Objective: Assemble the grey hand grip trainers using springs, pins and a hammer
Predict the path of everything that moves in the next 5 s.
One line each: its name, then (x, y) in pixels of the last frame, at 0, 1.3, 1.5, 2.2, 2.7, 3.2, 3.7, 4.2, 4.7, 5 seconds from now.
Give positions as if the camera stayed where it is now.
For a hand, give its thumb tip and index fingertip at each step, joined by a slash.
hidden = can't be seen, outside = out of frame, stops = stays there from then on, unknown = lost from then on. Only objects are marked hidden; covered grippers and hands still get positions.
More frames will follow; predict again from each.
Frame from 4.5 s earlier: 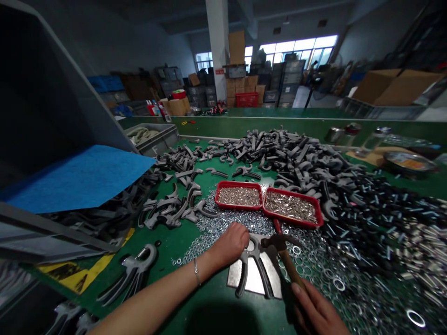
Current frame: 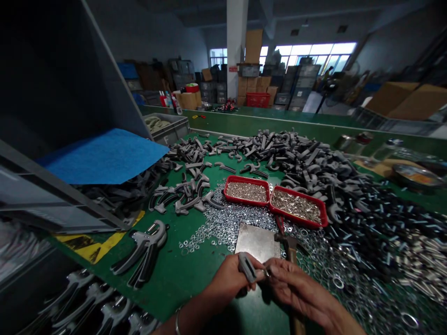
grey and black grip handle half: (247, 268) (247, 287) (243, 247) (277, 256) (275, 264) (274, 257) (273, 262) (271, 264) (269, 265) (273, 266)
steel coil spring: (264, 274) (249, 260) (240, 230) (269, 240) (267, 245) (267, 239) (266, 244) (264, 244) (261, 245) (266, 246)
left hand: (265, 273)/(261, 272) (250, 265)/(253, 276) (248, 236)/(249, 243) (278, 243)/(279, 243) (278, 251)/(276, 247) (279, 244)/(277, 253) (279, 248)/(277, 256) (277, 250)/(275, 258) (273, 249)/(272, 257) (279, 251)/(276, 260)
right hand: (272, 270)/(272, 275) (273, 260)/(271, 262) (308, 237)/(305, 241) (291, 253)/(278, 246) (281, 274)/(276, 260) (350, 254)/(332, 245) (353, 251)/(337, 243) (348, 255)/(334, 250) (337, 256)/(326, 255) (327, 257)/(324, 253)

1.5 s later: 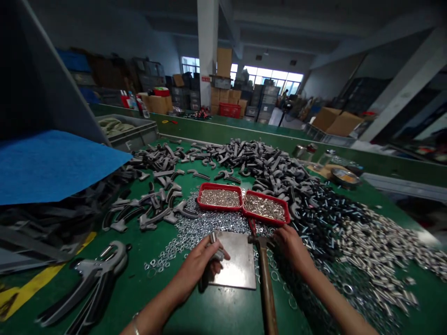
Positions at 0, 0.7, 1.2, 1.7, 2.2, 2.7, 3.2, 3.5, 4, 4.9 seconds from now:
grey and black grip handle half: (217, 255) (245, 259) (244, 266) (243, 259) (243, 265) (241, 266) (239, 267) (242, 268) (235, 264) (239, 271)
steel coil spring: (213, 238) (239, 244) (237, 249) (236, 243) (237, 248) (235, 248) (232, 249) (236, 250) (227, 245) (234, 256)
black-knobbed adjusting screw: hidden hidden hidden hidden hidden hidden hidden hidden (263, 253) (245, 269)
left hand: (221, 243)/(223, 250) (249, 245)/(250, 245) (249, 253)/(247, 250) (250, 245)/(249, 254) (250, 249)/(249, 258) (248, 251)/(247, 260) (245, 252)/(245, 260) (250, 253)/(248, 262) (239, 247)/(242, 251) (241, 256)/(243, 259)
right hand: (275, 235)/(273, 239) (260, 252)/(249, 248) (253, 274)/(248, 261) (307, 245)/(294, 239) (309, 242)/(298, 236) (306, 245)/(296, 243) (298, 248)/(291, 248) (291, 251)/(289, 248) (273, 253)/(270, 246) (247, 265)/(245, 287)

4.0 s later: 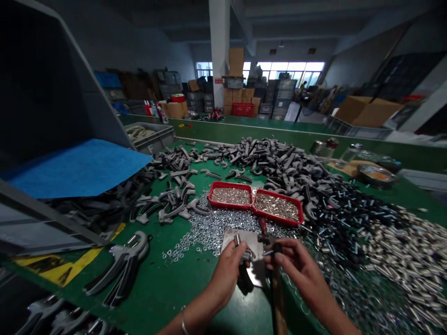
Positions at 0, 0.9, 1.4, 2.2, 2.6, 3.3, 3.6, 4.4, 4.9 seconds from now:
wooden-handled hammer: (275, 277) (275, 277) (275, 277) (275, 277) (275, 277) (278, 262) (276, 260) (283, 250) (286, 250)
grey and black grip handle half: (244, 260) (247, 266) (240, 268) (253, 270) (250, 271) (243, 256) (239, 248) (241, 247) (244, 254)
steel coil spring: (237, 240) (242, 252) (235, 253) (251, 257) (247, 259) (249, 247) (250, 243) (251, 243) hidden
black-knobbed adjusting screw: (272, 250) (254, 265) (247, 270) (260, 274) (254, 271) (244, 260) stops
left hand: (247, 242)/(251, 247) (248, 251)/(250, 254) (241, 254)/(243, 261) (254, 260)/(258, 259) (253, 265)/(255, 267) (262, 237)/(259, 230) (273, 206)/(270, 202) (241, 235)/(239, 240) (249, 243)/(246, 242)
right hand: (282, 251)/(280, 244) (253, 260)/(252, 281) (247, 271)/(247, 288) (250, 276)/(251, 302) (256, 268)/(251, 301) (280, 278)/(276, 278) (275, 278)/(275, 268) (279, 256)/(273, 253) (289, 263)/(286, 264)

